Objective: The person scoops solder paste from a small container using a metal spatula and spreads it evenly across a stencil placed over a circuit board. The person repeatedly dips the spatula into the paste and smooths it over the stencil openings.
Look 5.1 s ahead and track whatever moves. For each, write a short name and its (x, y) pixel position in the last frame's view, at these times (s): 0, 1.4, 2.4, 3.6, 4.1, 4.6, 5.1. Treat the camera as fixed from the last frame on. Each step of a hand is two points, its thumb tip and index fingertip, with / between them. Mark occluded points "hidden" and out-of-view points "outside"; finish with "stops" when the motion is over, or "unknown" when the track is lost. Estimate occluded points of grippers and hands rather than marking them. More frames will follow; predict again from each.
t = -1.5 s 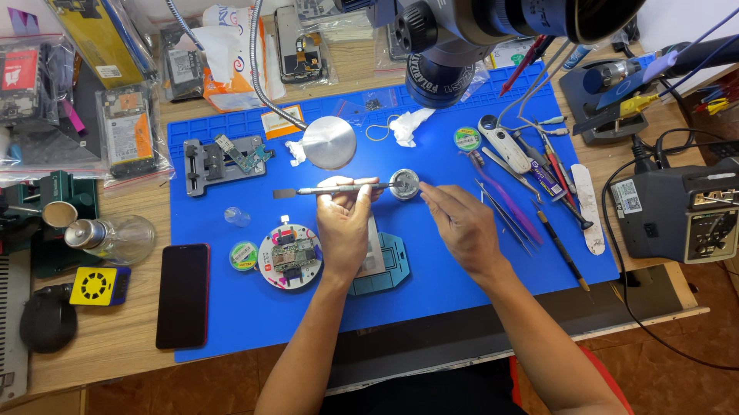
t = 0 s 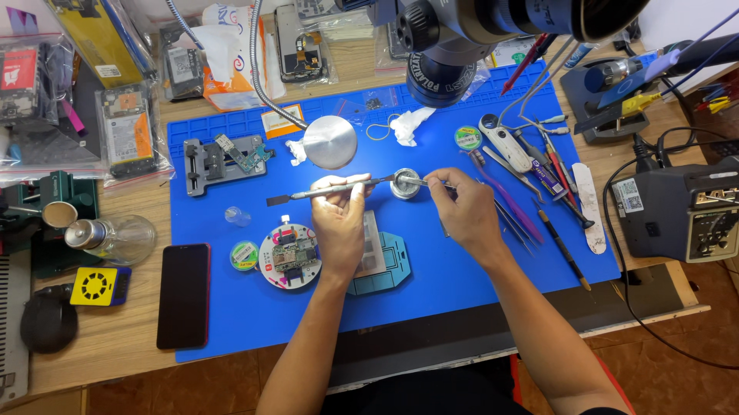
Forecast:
small thin metal blade: (424, 183) (420, 184) (420, 210) (416, 196) stops
left hand: (362, 187)/(348, 180) (363, 183)/(352, 187) (366, 185)/(355, 194) (355, 184)/(352, 177) stops
right hand: (433, 183)/(427, 185) (429, 186)/(423, 181) (417, 202)/(416, 208) (422, 193)/(416, 192) (419, 192)/(412, 192) stops

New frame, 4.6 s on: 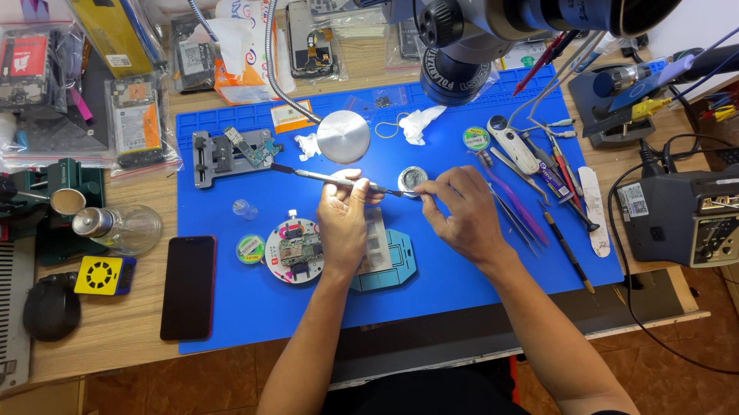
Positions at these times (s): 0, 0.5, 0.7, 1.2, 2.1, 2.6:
double-ended metal spatula: (337, 181) (339, 181) (338, 181) (332, 183) (422, 213) (476, 232)
small thin metal blade: (420, 194) (421, 196) (418, 201) (425, 178) (467, 193) (467, 193)
left hand: (365, 179)/(362, 174) (365, 180)/(363, 176) (362, 180)/(360, 176) (350, 178)/(350, 176) (394, 211)/(399, 195) (388, 225)/(399, 193)
right hand: (427, 189)/(420, 189) (423, 193)/(416, 192) (421, 198)/(415, 199) (432, 179)/(423, 179) (455, 212)/(442, 228) (482, 215)/(466, 225)

